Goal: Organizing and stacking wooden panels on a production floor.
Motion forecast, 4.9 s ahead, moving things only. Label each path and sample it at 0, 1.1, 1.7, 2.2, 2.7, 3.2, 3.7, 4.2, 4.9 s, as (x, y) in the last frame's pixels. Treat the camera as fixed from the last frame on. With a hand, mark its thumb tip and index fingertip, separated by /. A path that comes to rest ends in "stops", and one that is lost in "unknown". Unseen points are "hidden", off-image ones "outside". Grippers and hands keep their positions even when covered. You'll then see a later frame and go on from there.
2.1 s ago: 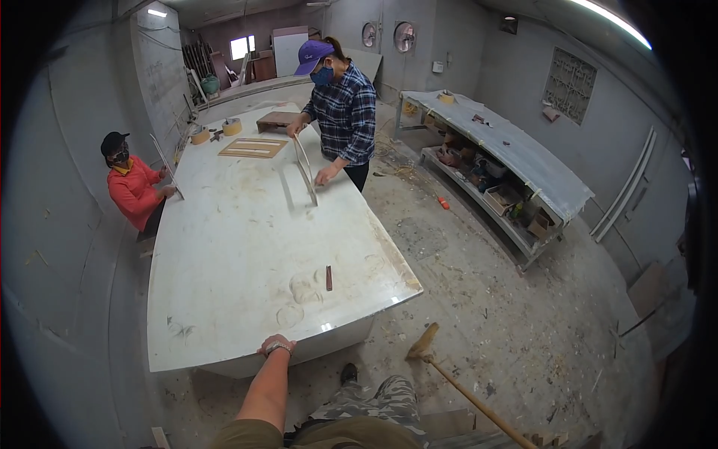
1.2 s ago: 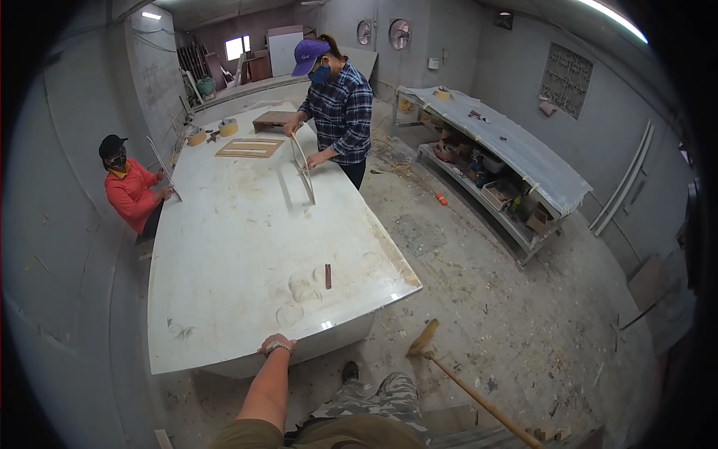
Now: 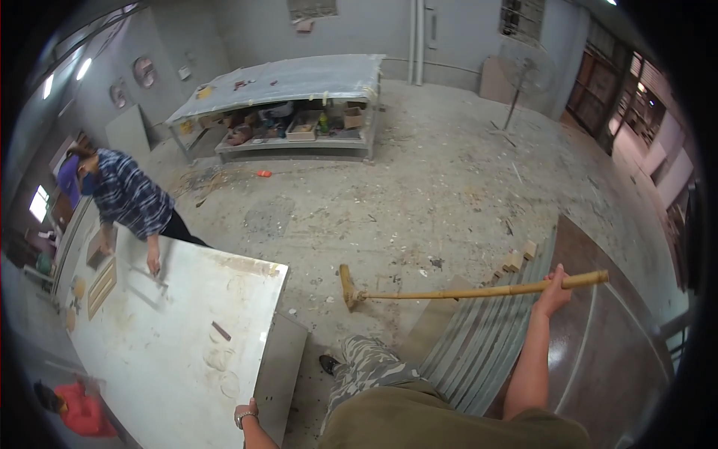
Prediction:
bamboo-handled broom: (471, 293) (463, 294) (480, 290) (496, 283) (489, 266) (487, 228) (504, 224) (525, 229) (536, 223)
left hand: (254, 400)/(246, 410) (251, 405)/(246, 420) (259, 403)/(261, 417) (336, 287)/(330, 293) (331, 292)/(325, 293) (309, 272)/(311, 271) (320, 273)/(315, 280) (334, 255)/(329, 263) (353, 244)/(344, 251)
right hand: (561, 266)/(557, 273) (564, 264)/(561, 270) (566, 277)/(561, 285) (561, 287)/(555, 292) (566, 263)/(553, 269) (586, 239)/(566, 246) (577, 224)/(569, 232) (575, 218)/(573, 231) (570, 216)/(569, 229)

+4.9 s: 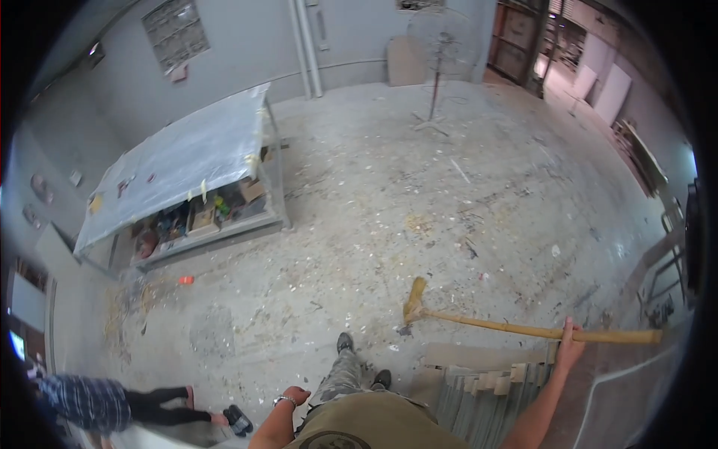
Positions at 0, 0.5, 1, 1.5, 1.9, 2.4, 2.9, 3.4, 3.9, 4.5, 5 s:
bamboo-handled broom: (525, 330) (525, 334) (530, 332) (550, 337) (552, 337) (545, 336) (553, 340) (557, 346) (551, 349) (526, 363) (554, 345)
left hand: (312, 392)/(306, 396) (325, 330)/(322, 334) (327, 341)/(320, 340) (358, 283)/(351, 282) (399, 278)/(392, 278) (404, 235)/(403, 236) (398, 209)/(394, 209) (445, 205)/(441, 204) (514, 222)/(508, 224) (521, 234)/(517, 233) (545, 251)/(540, 253)
right hand: (570, 319)/(567, 329) (571, 330)/(568, 337) (572, 329)/(568, 337) (571, 332)/(565, 339) (581, 337)/(573, 343) (590, 344)/(579, 350) (587, 344)/(579, 351) (577, 351)/(573, 357) (563, 362)/(558, 364) (537, 360)/(531, 376) (556, 334)/(550, 339)

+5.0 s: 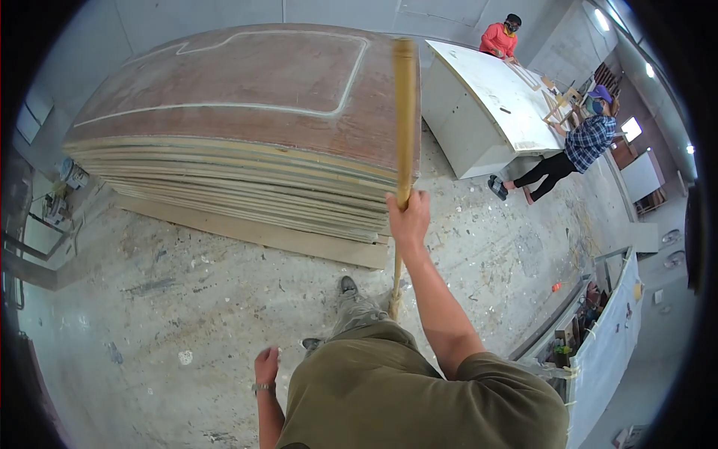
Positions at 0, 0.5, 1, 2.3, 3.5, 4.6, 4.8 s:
bamboo-handled broom: (404, 185) (313, 194) (311, 178) (319, 162) (295, 188) (444, 188) (528, 223)
brown wooden panel with white outline: (252, 73) (252, 73) (269, 67) (220, 62) (297, 42) (410, 68) (410, 68)
left hand: (275, 347)/(276, 347) (333, 183)/(330, 181) (324, 160)/(317, 170) (341, 161)/(342, 178) (318, 179)/(311, 184) (407, 233)/(406, 212) (384, 192)/(379, 199)
right hand: (388, 198)/(402, 195) (413, 198)/(408, 203) (402, 166)/(393, 177) (409, 161)/(401, 170) (404, 162)/(393, 181) (441, 215)/(447, 208) (511, 219)/(513, 221)

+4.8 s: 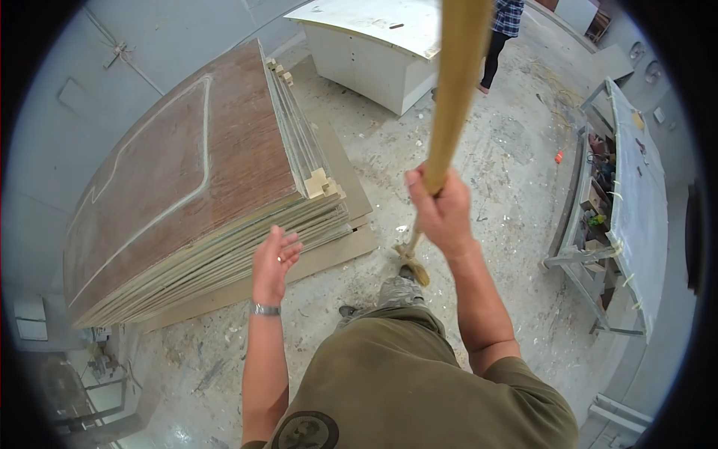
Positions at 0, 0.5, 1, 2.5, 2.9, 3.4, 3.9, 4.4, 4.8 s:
bamboo-handled broom: (438, 168) (540, 153) (520, 147) (452, 154) (452, 158) (454, 155) (462, 156) (449, 155) (454, 133)
brown wooden panel with white outline: (151, 174) (203, 138) (206, 120) (164, 134) (164, 134) (164, 134) (164, 134) (166, 140) (164, 124)
left hand: (278, 231)/(287, 230) (292, 205)/(270, 219) (288, 207)/(275, 214) (278, 195)/(273, 191) (282, 191)/(278, 188) (282, 191)/(279, 190) (305, 198)/(280, 168) (285, 198)/(280, 207) (287, 198)/(284, 205)
right hand: (409, 180)/(415, 179) (525, 147)/(525, 146) (502, 153)/(504, 155) (457, 175)/(463, 177) (452, 177)/(458, 180) (454, 177)/(458, 178) (458, 176)/(463, 178) (436, 180)/(441, 180) (432, 166)/(435, 167)

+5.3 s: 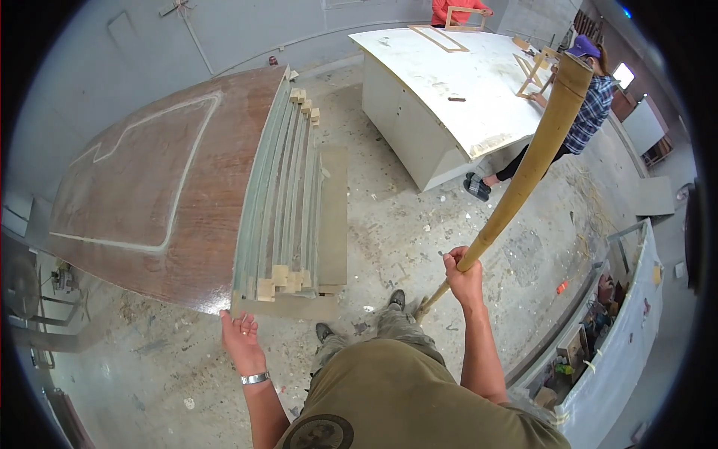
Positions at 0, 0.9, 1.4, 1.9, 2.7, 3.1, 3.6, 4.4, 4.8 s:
bamboo-handled broom: (485, 239) (493, 199) (490, 193) (468, 192) (474, 204) (473, 193) (474, 167) (481, 134) (473, 127)
brown wooden panel with white outline: (146, 174) (155, 164) (155, 169) (159, 177) (164, 157) (167, 148) (170, 141) (175, 116) (185, 106)
left hand: (221, 312)/(231, 311) (212, 315)/(219, 319) (231, 308)/(217, 316) (234, 302)/(210, 313) (222, 289)/(195, 311) (223, 292)/(194, 310) (223, 302)/(196, 318) (267, 139)/(245, 113) (263, 142)/(241, 121)
right hand: (447, 257)/(450, 259) (465, 226)/(468, 228) (460, 221)/(463, 223) (446, 224)/(449, 226) (456, 231)/(459, 233) (454, 227)/(457, 231) (449, 205)/(452, 208) (452, 157)/(455, 162) (453, 150)/(456, 154)

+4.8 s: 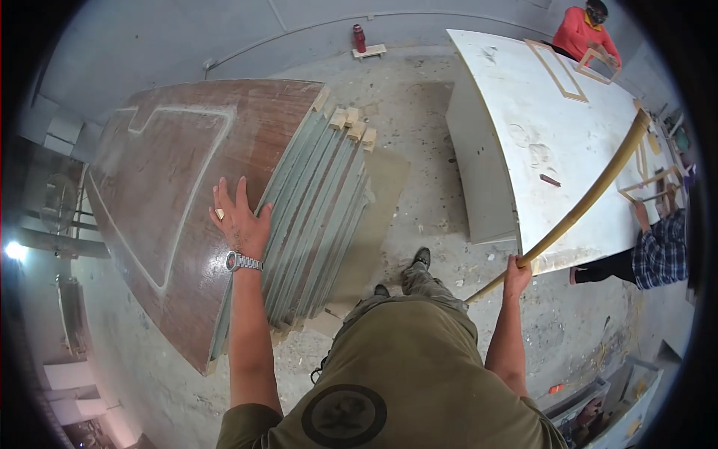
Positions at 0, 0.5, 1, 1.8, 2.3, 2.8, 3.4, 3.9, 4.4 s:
bamboo-handled broom: (550, 238) (555, 210) (561, 198) (563, 194) (558, 199) (557, 201) (561, 194) stops
brown wooden panel with white outline: (157, 185) (175, 161) (176, 155) (175, 152) (182, 150) (175, 149) (170, 151) stops
left hand: (267, 208)/(241, 179) (268, 213)/(242, 182) (266, 218)/(242, 182) (264, 224)/(240, 182) (267, 215)/(240, 183) (264, 215)/(237, 184) (263, 205)/(236, 186) (254, 212)/(233, 185) (258, 210)/(234, 188)
right hand: (512, 255)/(514, 259) (519, 234)/(523, 241) stops

